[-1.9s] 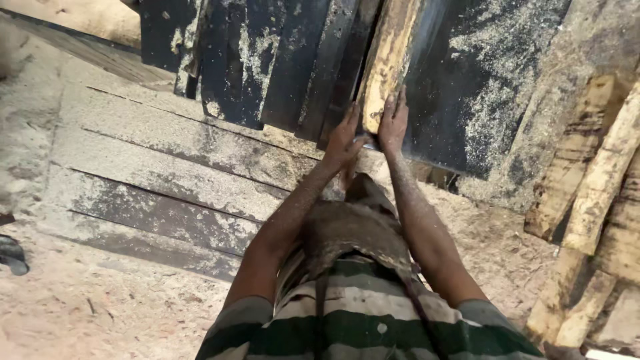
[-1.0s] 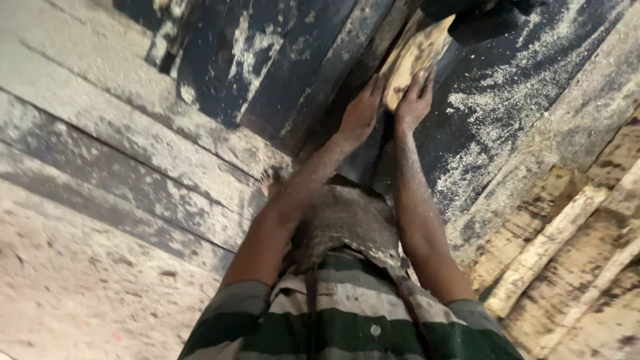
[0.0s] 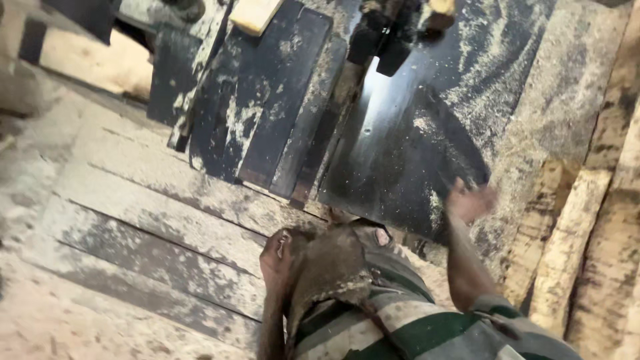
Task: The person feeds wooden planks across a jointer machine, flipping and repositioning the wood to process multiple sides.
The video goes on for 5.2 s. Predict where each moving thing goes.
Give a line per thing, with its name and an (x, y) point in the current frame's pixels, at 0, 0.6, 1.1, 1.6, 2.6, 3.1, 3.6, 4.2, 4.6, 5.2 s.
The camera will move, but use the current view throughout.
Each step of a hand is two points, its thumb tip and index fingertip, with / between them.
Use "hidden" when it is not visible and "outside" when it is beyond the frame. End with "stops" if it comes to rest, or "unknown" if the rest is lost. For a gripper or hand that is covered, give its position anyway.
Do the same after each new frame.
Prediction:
narrow wooden plank with bark edge: (438, 12) (418, 192) (374, 235) (360, 220) (353, 178) (359, 166) (364, 150) (377, 132) (383, 146) (394, 173)
left hand: (287, 239)/(282, 231) (318, 286)/(321, 273) (349, 296)/(342, 270) (336, 280)/(331, 256) (317, 254)/(313, 230) (327, 228)/(323, 205) (335, 193)/(334, 171) (336, 212)/(332, 194) (310, 252)/(307, 237) (275, 315)/(275, 305)
right hand: (460, 173)/(498, 180) (401, 209)/(442, 186) (367, 259)/(393, 256) (341, 287)/(358, 268) (343, 225)/(357, 213) (355, 195)/(366, 185) (368, 162)/(380, 155) (398, 122)/(399, 115) (411, 108)/(424, 108) (300, 306)/(288, 288)

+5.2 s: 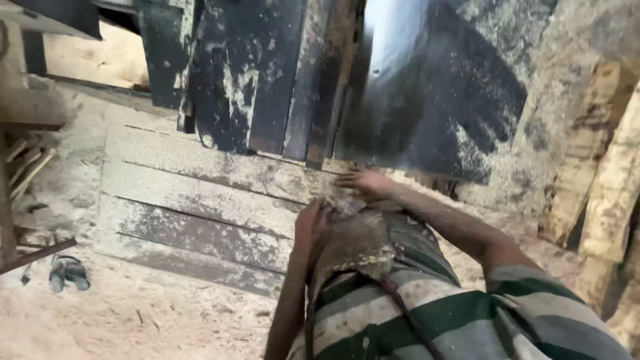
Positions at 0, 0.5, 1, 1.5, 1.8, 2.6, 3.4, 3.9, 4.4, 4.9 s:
narrow wooden plank with bark edge: (433, 53) (449, 76) (379, 177) (364, 141) (357, 119) (380, 68) (406, 19) (426, 12) (450, 3) (409, 149)
left hand: (326, 208)/(325, 200) (332, 199)/(329, 188) (357, 229)/(357, 221) (340, 193)/(344, 191) (338, 167)/(340, 162) (345, 150)/(345, 125) (342, 92)/(330, 68) (310, 118)/(294, 99) (294, 207)/(283, 195) (354, 260)/(350, 226)
right hand: (350, 194)/(335, 178) (420, 114)/(473, 87) (371, 215)/(394, 196) (360, 171)/(384, 155) (358, 144)/(382, 129) (378, 118)/(390, 105) (426, 38)/(426, 33) outside (462, 108)/(467, 101) (377, 184)/(424, 167)

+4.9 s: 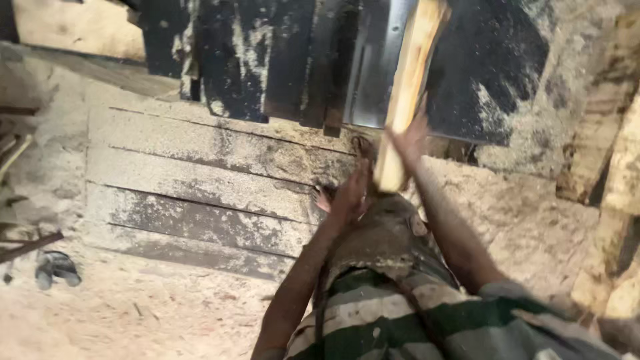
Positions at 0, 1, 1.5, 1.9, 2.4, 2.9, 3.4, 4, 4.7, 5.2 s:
narrow wooden plank with bark edge: (411, 90) (366, 30) (371, 27) (380, 6) (394, 34) (409, 64) (379, 127) (366, 74) (378, 49) (387, 37)
left hand: (374, 205)/(365, 171) (356, 122)/(348, 96) (349, 104)/(353, 68) (363, 51)/(354, 27) (323, 164)/(319, 153) (337, 200)/(338, 190) (371, 214)/(366, 188) (362, 145)/(363, 116) (370, 108)/(376, 82) (371, 196)/(370, 180)
right hand: (385, 132)/(429, 106) (364, 61)/(383, 47) (385, 59)/(387, 49) outside (430, 28)/(442, 17) (426, 101)/(438, 93) (364, 138)/(393, 120) (358, 56)/(391, 51) (397, 73)/(394, 68) (413, 35)/(414, 32)

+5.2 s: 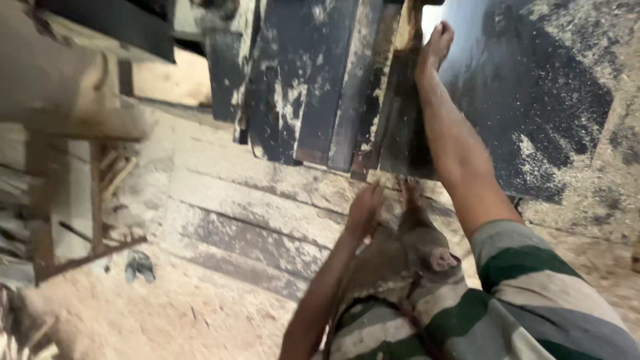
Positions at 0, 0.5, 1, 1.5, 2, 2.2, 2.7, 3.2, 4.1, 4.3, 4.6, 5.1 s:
narrow wooden plank with bark edge: (407, 22) (407, 22) (407, 22) (407, 22) (407, 22) (424, 47) (433, 118) (437, 100) (446, 54) (449, 50) (457, 38) hidden
left hand: (382, 197)/(381, 181) (324, 270)/(317, 278) (346, 204)/(342, 202) (428, 210)/(424, 196) (384, 210)/(382, 201) (379, 187)/(377, 180) (402, 195)/(410, 198) (409, 169)/(416, 172) (430, 116)/(438, 120) (434, 104)/(439, 111) (447, 68)/(451, 86) (440, 130)/(441, 130)
right hand: (439, 15)/(442, 11) (468, 205)/(486, 191) outside outside (487, 144)/(496, 131) (409, 109)/(462, 84) (417, 195)/(440, 176) (435, 154)/(451, 138) (447, 73)/(462, 57) (451, 60)/(465, 44) (468, 22)/(483, 4) outside

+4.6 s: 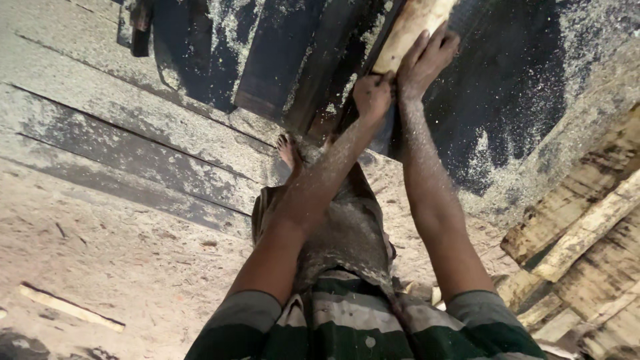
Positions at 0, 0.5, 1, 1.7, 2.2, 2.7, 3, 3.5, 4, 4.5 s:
thick pale speckled log: (590, 225) (590, 225) (590, 225) (590, 225) (497, 210) (466, 233) (404, 242) (367, 235) (366, 189) (376, 175)
left hand: (393, 70)/(391, 90) (367, 144)/(367, 139) (296, 184)/(293, 178) (289, 201)/(282, 196) (392, 222)/(388, 213) (381, 222)/(374, 215) (324, 254)/(330, 228) (311, 251)/(311, 214) (320, 227)/(312, 192) (326, 219)/(317, 182)
right hand: (428, 32)/(449, 17) outside (475, 139)/(513, 140) (499, 279)/(481, 253) (457, 246)/(446, 229) (391, 272)/(371, 245) (357, 250)/(370, 224) (346, 257)/(360, 224) (356, 214)/(370, 193) (367, 188)/(381, 174)

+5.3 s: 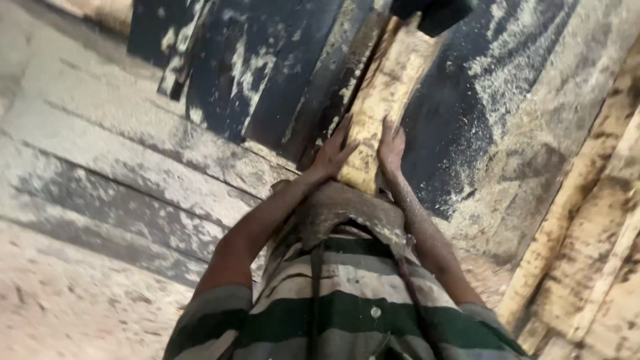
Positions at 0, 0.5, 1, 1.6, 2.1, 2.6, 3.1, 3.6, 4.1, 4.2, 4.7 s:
thick pale speckled log: (388, 102) (387, 100) (393, 95) (398, 65) (420, 46) (524, 10) (524, 10) (411, 154) (359, 188) (362, 176) (377, 133)
left hand: (357, 147)/(348, 119) (354, 171)/(341, 142) (350, 158)/(352, 127) (372, 109)/(370, 76) (374, 140)/(365, 121) (349, 191)/(347, 176) (343, 234)/(340, 225) (377, 217)/(354, 192) (320, 255)/(309, 231) (324, 240)/(313, 215) (346, 192)/(336, 163)
right hand: (389, 125)/(391, 128) (377, 146)/(398, 139) (387, 134)/(407, 128) (408, 82)/(426, 80) (441, 30)/(459, 36) (463, 126)/(498, 118) (472, 240)/(478, 250) (390, 198)/(416, 188) (345, 231)/(366, 218) (347, 215)/(369, 201) (374, 158)/(391, 147)

